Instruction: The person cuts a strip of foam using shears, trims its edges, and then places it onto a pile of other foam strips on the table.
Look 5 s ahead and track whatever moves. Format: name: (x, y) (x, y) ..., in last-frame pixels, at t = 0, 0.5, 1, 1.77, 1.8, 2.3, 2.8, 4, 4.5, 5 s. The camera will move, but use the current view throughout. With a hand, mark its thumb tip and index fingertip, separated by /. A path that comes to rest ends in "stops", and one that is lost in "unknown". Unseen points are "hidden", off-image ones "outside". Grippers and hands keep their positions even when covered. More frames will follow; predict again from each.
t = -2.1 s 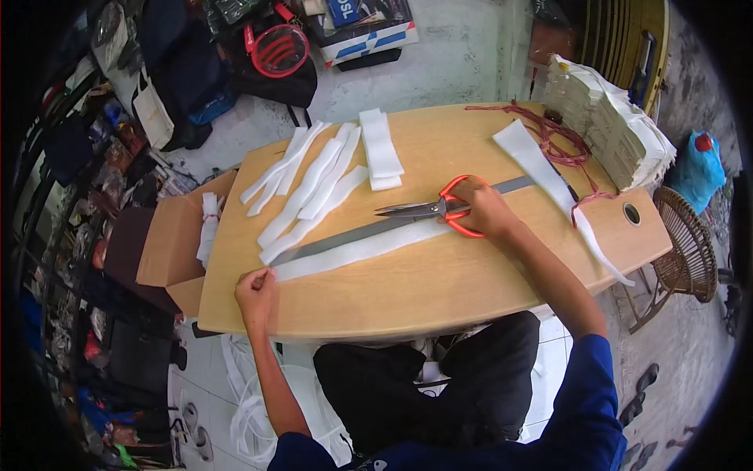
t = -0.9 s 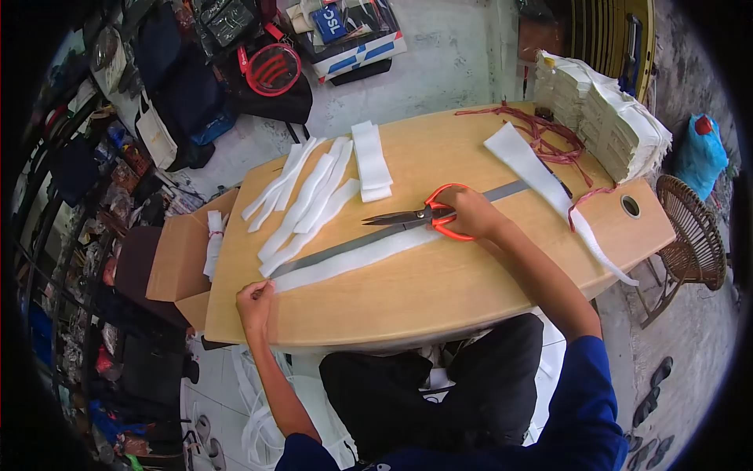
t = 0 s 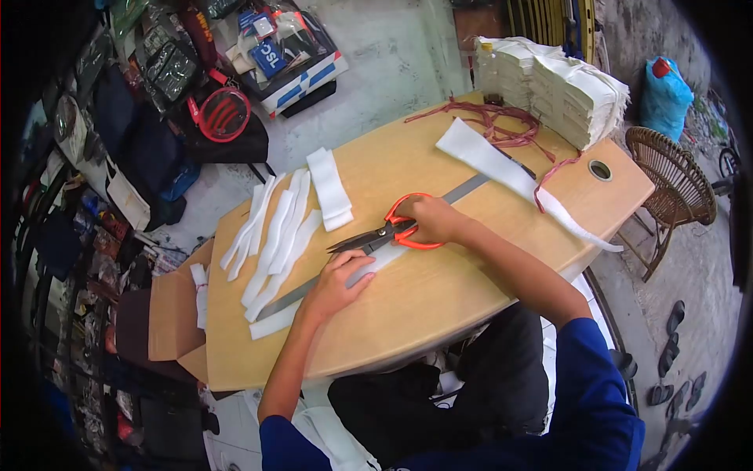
orange-handled shears: (388, 232) (411, 212) (428, 307) (400, 294) (399, 294) (402, 300) (399, 291) (500, 338) (610, 341) (613, 344)
long narrow white foam strip: (324, 292) (320, 290) (325, 288) (321, 294) (321, 294) (325, 292) (325, 292) (314, 303) (426, 376) (540, 352)
left hand: (371, 278)/(371, 262) (367, 279)/(366, 261) (365, 277)/(360, 260) (364, 277)/(359, 261) (364, 277)/(359, 262) (364, 275)/(360, 260) (365, 276)/(361, 260) (372, 283)/(371, 266) (487, 389)/(497, 376) (528, 420)/(551, 417)
right hand: (401, 240)/(397, 219) (401, 229)/(426, 225) (420, 308)/(445, 337) (392, 291)/(419, 324) (391, 293)/(419, 324) (395, 293)/(424, 334) (384, 283)/(416, 321) (505, 355)/(518, 380) (637, 346)/(594, 380) (644, 352)/(596, 377)

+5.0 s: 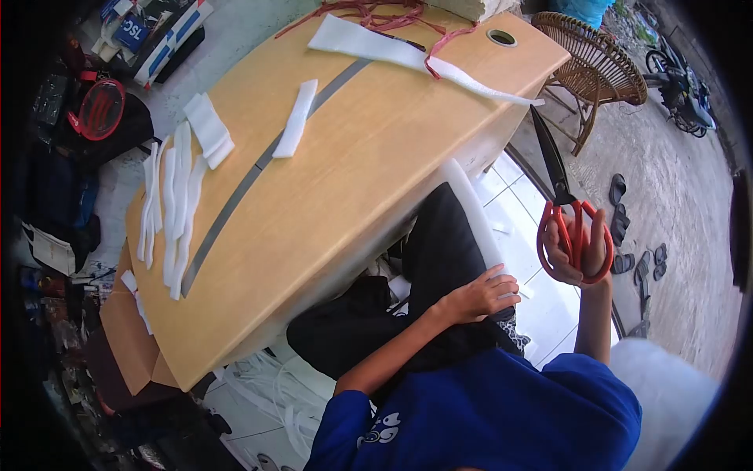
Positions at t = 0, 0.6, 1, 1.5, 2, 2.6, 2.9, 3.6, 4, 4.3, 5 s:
orange-handled shears: (564, 200) (530, 206) (512, 211) (497, 237) (493, 234) (470, 242) (481, 252) (469, 255) (465, 272) (474, 279) (460, 79)
long narrow white foam strip: (480, 230) (416, 315) (293, 331) (293, 331) (295, 315) (165, 334) (160, 209) (179, 203) stops
short white foam strip: (296, 119) (296, 119) (296, 119) (296, 119) (296, 119) (296, 119) (296, 119) (312, 121) (418, 185) (496, 224) (496, 221)
left hand: (493, 307)/(518, 298) (483, 353)/(504, 322) (278, 289)/(264, 261) (339, 316)/(311, 317) (298, 313)/(297, 318) (181, 340)/(160, 341) (179, 202)/(175, 193) (309, 175)/(299, 157) (377, 217)/(367, 196) (466, 271)/(458, 249) (424, 291)/(418, 278)
right hand: (605, 206)/(555, 241) (576, 223)/(523, 256) (563, 223)/(507, 258) (540, 242)/(495, 274) (531, 228)/(493, 274) (517, 242)/(459, 278) (522, 257)/(469, 288) (505, 263)/(456, 291) (519, 294)/(458, 304) (537, 308)/(468, 320) (452, 100)/(480, 77)

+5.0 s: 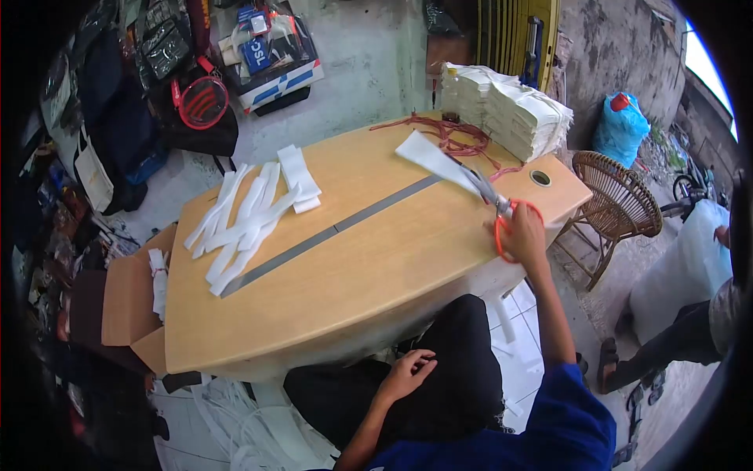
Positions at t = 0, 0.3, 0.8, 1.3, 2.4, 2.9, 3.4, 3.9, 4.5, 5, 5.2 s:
orange-handled shears: (502, 208) (492, 216) (420, 312) (468, 344) (459, 380) (453, 374) (423, 331) (443, 328) (502, 323) (457, 339) (450, 341)
wide tapered white foam piece: (456, 175) (453, 190) (368, 255) (421, 265) (460, 282) (473, 306) (428, 256) (427, 229) (427, 229) (404, 235) (428, 242)
left hand: (435, 364)/(432, 355) (406, 371)/(406, 364) (405, 314)/(422, 304) (402, 326)/(410, 330) (400, 346)/(395, 355) (409, 352)/(400, 366) (374, 309)/(371, 321) (375, 350)/(388, 346) (461, 321)/(459, 304) (400, 280)/(387, 276) (395, 295)/(389, 298)
right hand: (493, 223)/(516, 209) (490, 228)/(509, 220) (422, 335)/(441, 320) (456, 367)/(464, 356) (466, 398)/(459, 392) (454, 384)/(453, 392) (420, 341)/(439, 355) (454, 350)/(448, 355) (513, 337)/(491, 345) (456, 358)/(447, 356) (447, 362)/(442, 359)

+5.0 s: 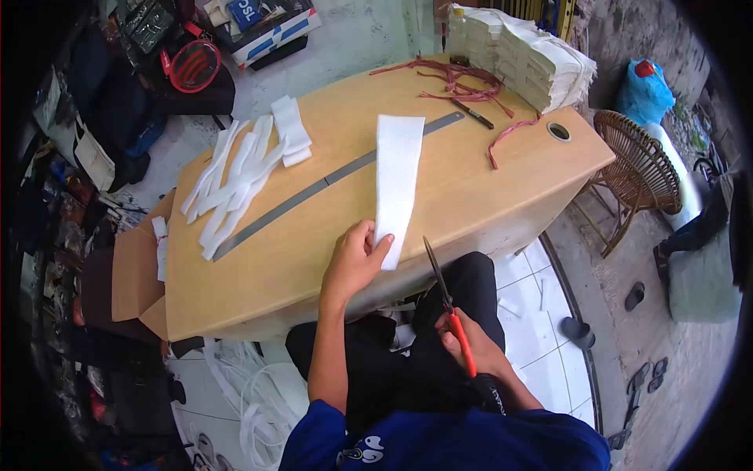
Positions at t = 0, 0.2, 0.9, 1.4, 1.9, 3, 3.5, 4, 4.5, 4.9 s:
orange-handled shears: (451, 311) (443, 313) (410, 322) (404, 325) (407, 321) (410, 328) (415, 329) (413, 331) stops
wide tapered white foam piece: (397, 188) (421, 198) (358, 228) (343, 219) (346, 222) (349, 235) (357, 244) (356, 250) (360, 256) (361, 259)
left hand: (389, 240)/(376, 234) (380, 259)/(376, 261) (371, 287)/(369, 273) (365, 273)/(367, 281) (375, 277)/(376, 292) (372, 264)/(371, 282) (385, 274)/(386, 281) (379, 267)/(376, 273) (392, 280)/(387, 276) (387, 267)/(379, 264)
right hand: (445, 336)/(441, 328) (435, 339)/(435, 330) (391, 357)/(410, 330) (386, 361)/(404, 331) (387, 349)/(403, 324) (396, 345)/(401, 326) (396, 344)/(401, 324) (397, 349)/(403, 335) (398, 350)/(404, 330) (399, 353)/(407, 328)

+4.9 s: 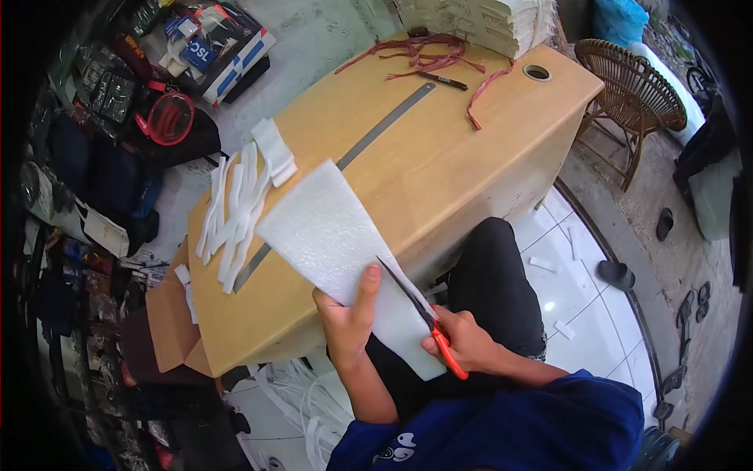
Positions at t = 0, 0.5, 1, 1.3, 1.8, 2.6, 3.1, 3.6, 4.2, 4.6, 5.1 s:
orange-handled shears: (431, 323) (427, 325) (430, 322) (427, 320) (429, 320) (430, 322) (432, 321) (433, 323) (440, 315) (439, 316) (466, 280)
wide tapered white foam piece: (345, 261) (350, 266) (355, 270) (353, 271) (365, 284) (373, 300) (384, 307) (394, 318) (401, 318) (407, 327) (411, 308)
left hand: (371, 263)/(367, 261) (376, 271)/(370, 267) (375, 265)/(373, 268) (375, 267)/(370, 265) (375, 269)/(364, 261) (374, 275)/(359, 261) (388, 286)/(371, 266) (389, 283)/(381, 273) (392, 272)/(389, 272) (405, 292)/(402, 293) (363, 255)/(354, 243)
right hand: (416, 344)/(422, 316) (415, 345)/(421, 322) (415, 342)/(425, 320) (413, 341)/(421, 318) (416, 341)/(419, 313) (417, 346)/(427, 324) (418, 344)/(425, 322) (418, 342)/(423, 316) (427, 339)/(434, 318) (427, 339)/(436, 325) (462, 307)/(458, 315)

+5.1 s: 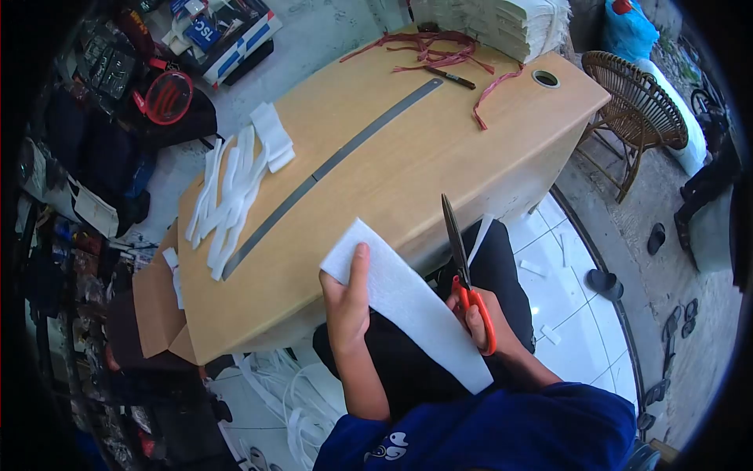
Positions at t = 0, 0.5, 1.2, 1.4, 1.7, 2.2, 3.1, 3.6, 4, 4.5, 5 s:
orange-handled shears: (465, 280) (452, 286) (436, 276) (414, 294) (413, 299) (410, 303) (413, 308) (409, 314) (418, 306) (423, 314) (419, 318)
wide tapered white foam piece: (408, 306) (380, 292) (343, 229) (329, 227) (313, 223) (311, 219) (308, 223) (295, 232) (318, 232) (300, 239) (314, 237)
left hand: (362, 248)/(353, 236) (305, 226)/(321, 219) (377, 273)/(376, 260) (360, 266)/(361, 254) (349, 264)/(351, 251) (355, 267)/(353, 251) (359, 271)/(357, 256) (342, 265)/(349, 279) (373, 277)/(380, 288) (347, 268)/(358, 281) (367, 275)/(374, 290)
right hand: (461, 308)/(454, 315) (430, 333)/(440, 326) (408, 315)/(418, 307) (396, 335)/(411, 309) (396, 341)/(407, 302) (390, 339)/(409, 303) (394, 340)/(416, 299) (393, 344)/(420, 323) (394, 335)/(415, 309) (407, 347)/(428, 325) (398, 349)/(417, 315)

